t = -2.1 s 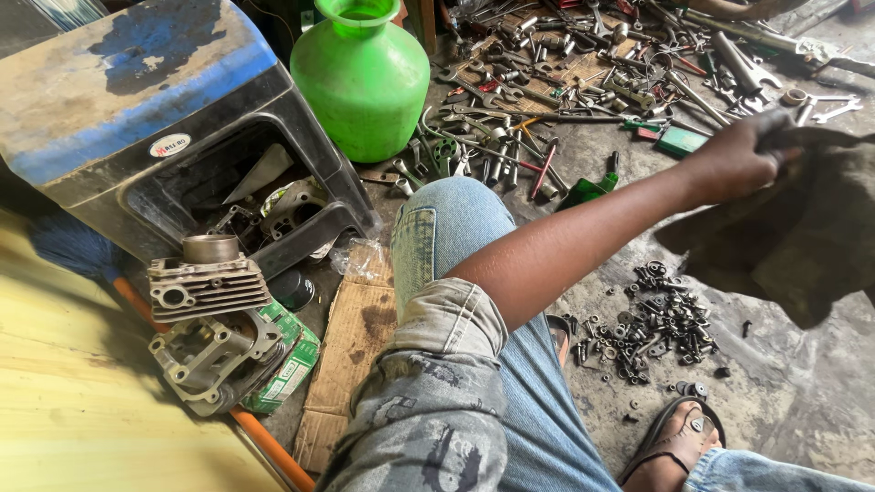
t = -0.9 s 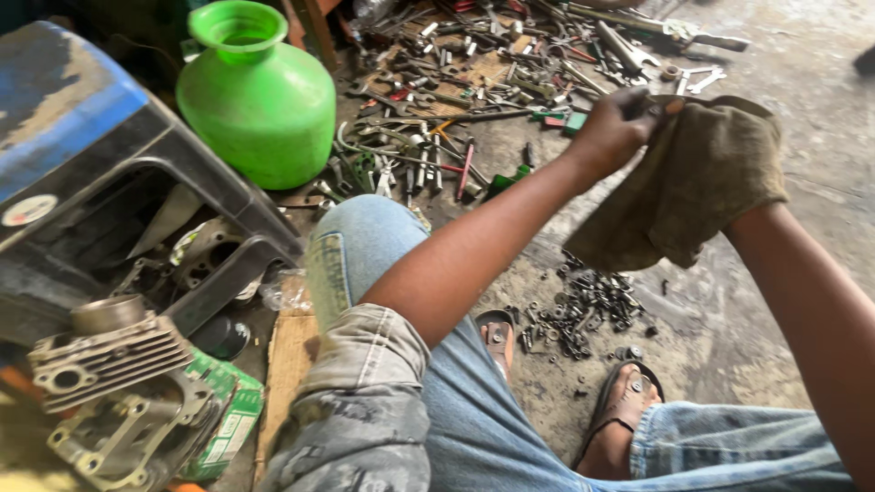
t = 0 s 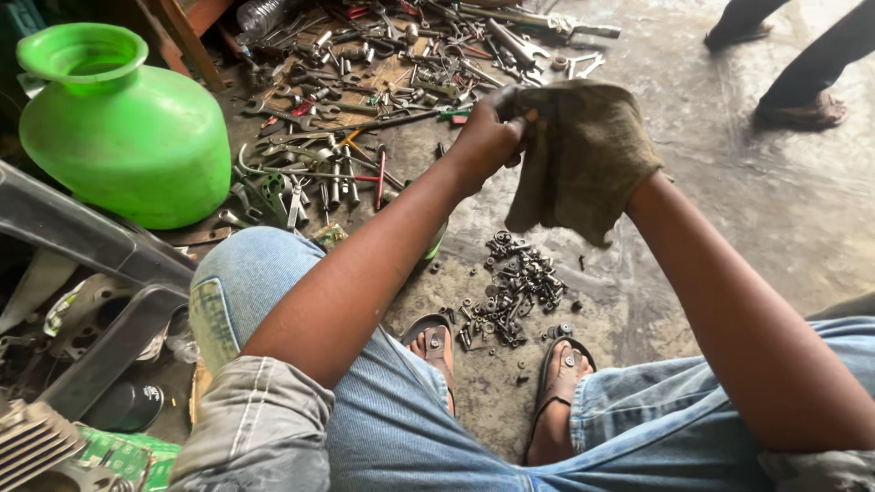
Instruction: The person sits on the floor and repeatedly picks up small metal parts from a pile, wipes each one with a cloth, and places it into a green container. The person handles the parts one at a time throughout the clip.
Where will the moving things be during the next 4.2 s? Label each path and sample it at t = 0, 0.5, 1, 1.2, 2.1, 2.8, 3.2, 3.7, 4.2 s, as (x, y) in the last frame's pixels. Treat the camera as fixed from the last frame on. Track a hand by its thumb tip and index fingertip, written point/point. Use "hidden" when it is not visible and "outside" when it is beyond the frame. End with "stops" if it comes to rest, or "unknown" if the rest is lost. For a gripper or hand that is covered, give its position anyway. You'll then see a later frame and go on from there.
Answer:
olive-brown cloth rag: (581, 157) (586, 154) (567, 160) (566, 167) (564, 179) (611, 159) (648, 143) (645, 132) (638, 144)
long dark metal part: hidden hidden hidden hidden (509, 135) (485, 126) hidden hidden hidden
left hand: (535, 113)/(540, 106) (546, 97)/(544, 114) (534, 93)/(535, 109) (513, 87)/(518, 101) (504, 81)/(497, 97) (466, 102)/(463, 119) (419, 164)/(406, 157) (413, 183)/(405, 173) (498, 285)/(503, 260)
right hand: (546, 121)/(539, 108) (550, 130)/(570, 131) (526, 150)/(549, 129) (533, 127)/(528, 104) (535, 123)/(516, 117) (620, 93)/(602, 97) (653, 77)/(646, 81) (643, 76)/(637, 76) (614, 110)/(616, 112)

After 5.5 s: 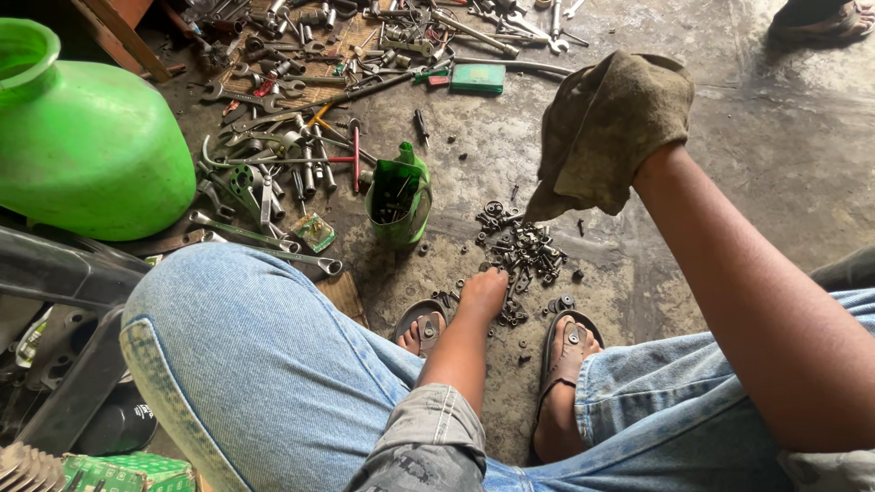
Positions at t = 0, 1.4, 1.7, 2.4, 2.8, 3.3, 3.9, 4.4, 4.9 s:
olive-brown cloth rag: (611, 130) (572, 190) (568, 182) (574, 161) (591, 160) (588, 167) (595, 158) (612, 156) (563, 167)
small dark metal part: hidden hidden hidden (488, 96) (491, 99) (498, 102) (504, 110) (504, 115) hidden
left hand: (495, 287)/(500, 285) (521, 149)/(526, 105) (534, 152)/(504, 113) (518, 94)/(481, 81) (511, 103)/(486, 83) (523, 106)/(493, 92) (524, 113)/(497, 104) (534, 121)/(509, 108) (508, 123)/(518, 99)
right hand: (583, 111)/(594, 98) (536, 99)/(522, 122) (527, 137)/(524, 124) (549, 146)/(565, 116) (552, 142)/(552, 147) (546, 162)/(545, 128) (536, 153)/(532, 143) (561, 151)/(576, 127) (526, 134)/(502, 119)

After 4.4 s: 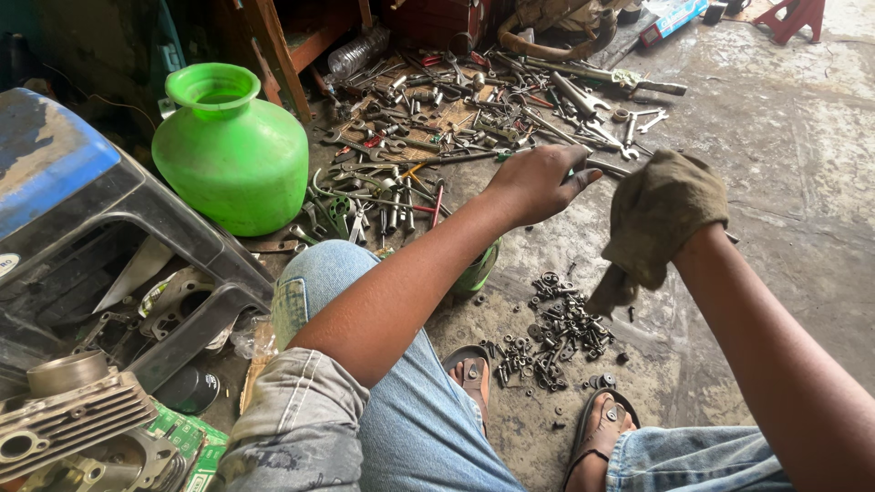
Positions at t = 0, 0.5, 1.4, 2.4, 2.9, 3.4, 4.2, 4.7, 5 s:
olive-brown cloth rag: (660, 216) (620, 209) (621, 227) (625, 214) (622, 216) (613, 231) (617, 224) (618, 218) (620, 225)
small dark metal part: (577, 169) hidden hidden (600, 156) (594, 147) (599, 156) (605, 153) (576, 168) (563, 176)
left hand: (600, 175)/(580, 166) (577, 179)/(587, 162) (580, 188)/(590, 178) (594, 165)/(595, 161) (588, 158)/(587, 149) (583, 170)/(593, 149) (571, 184)/(593, 154) (570, 191)/(589, 154) (578, 192)/(597, 160)
right hand: (618, 206)/(632, 190) (594, 182)/(576, 170) (590, 195)/(598, 185) (577, 197)/(610, 173) (587, 198)/(605, 184) (578, 179)/(582, 182) (597, 161)/(590, 180) (573, 196)/(584, 181) (574, 211)/(583, 188)

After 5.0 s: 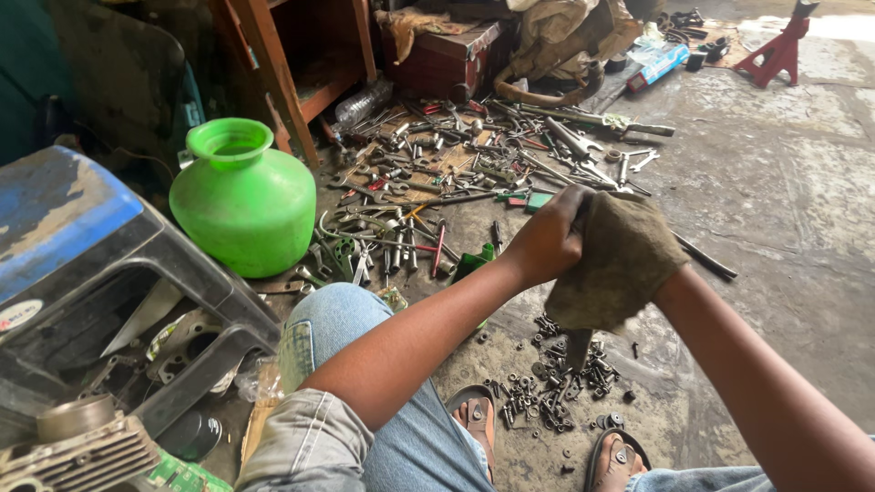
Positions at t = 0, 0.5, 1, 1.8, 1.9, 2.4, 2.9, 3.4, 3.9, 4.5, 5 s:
olive-brown cloth rag: (615, 260) (626, 238) (662, 214) (678, 208) (676, 206) (680, 204) (708, 211) (645, 265) (617, 255) (610, 252) (620, 237)
small dark metal part: (558, 213) (541, 223) hidden hidden hidden hidden hidden hidden hidden hidden hidden
left hand: (573, 229)/(589, 198) (537, 238)/(549, 231) (492, 239)/(496, 229) (496, 357)/(504, 354) (492, 361)/(496, 356) (484, 378)/(492, 365) (519, 352)/(526, 344) (612, 224)/(626, 209) (580, 213)/(600, 202) (587, 211)/(597, 203) (580, 208)/(590, 206)
right hand: (570, 247)/(578, 225) (566, 258)/(629, 241) (619, 215)/(658, 205) (622, 206)/(656, 206) (622, 205)/(655, 205) (630, 197)/(664, 202) (681, 199)/(722, 204) (585, 277)/(596, 228) (596, 197)/(592, 207) (583, 222)/(586, 212) (590, 197)/(591, 200)

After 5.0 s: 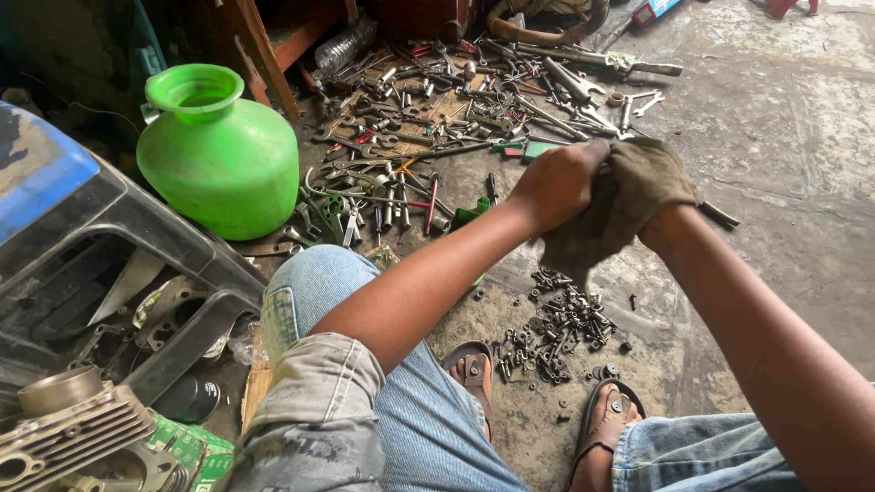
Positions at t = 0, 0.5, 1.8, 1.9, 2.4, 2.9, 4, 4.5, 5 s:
olive-brown cloth rag: (626, 198) (629, 192) (629, 191) (626, 195) (626, 197) (631, 207) (662, 197) (658, 193) (690, 195)
small metal bolt: hidden (586, 139) (563, 141) (561, 145) (582, 148) (605, 151) (497, 176) hidden hidden
left hand: (584, 167)/(594, 164) (597, 137)/(610, 153) (575, 139)/(573, 158) (575, 139)/(575, 160) (586, 146)/(579, 195) (594, 169)/(603, 163) (493, 194)/(497, 184) (515, 258)/(526, 253) (542, 313)/(564, 304)
right hand: (595, 154)/(596, 157) (593, 163)/(605, 150) (624, 154)/(622, 155) (599, 170)/(605, 169) (623, 155)/(621, 151) (599, 182)/(599, 180) (678, 143)/(670, 154) (689, 136)/(684, 146) (691, 153)/(690, 163)

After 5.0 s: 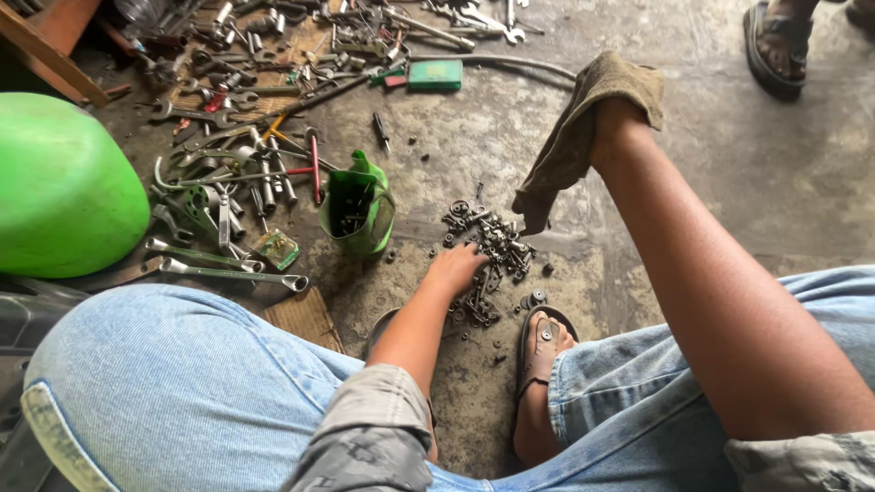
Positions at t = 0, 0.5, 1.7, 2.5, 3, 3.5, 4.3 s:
olive-brown cloth rag: (585, 123) (575, 127) (572, 124) (574, 113) (500, 167) (499, 145) (520, 122)
small metal fitting: hidden hidden hidden (526, 48) (454, 89) (447, 100) hidden
left hand: (465, 274)/(486, 259) (467, 271)/(492, 246) (490, 264)/(497, 260) (552, 67)/(548, 60) (469, 106)/(473, 85) (436, 112)/(435, 101) (462, 131)/(480, 100)
right hand: (579, 73)/(580, 85) (563, 87)/(565, 99) (567, 85)/(567, 98) (586, 62)/(577, 74) (478, 75)/(470, 97) (478, 111)/(473, 103) (511, 61)/(508, 72)

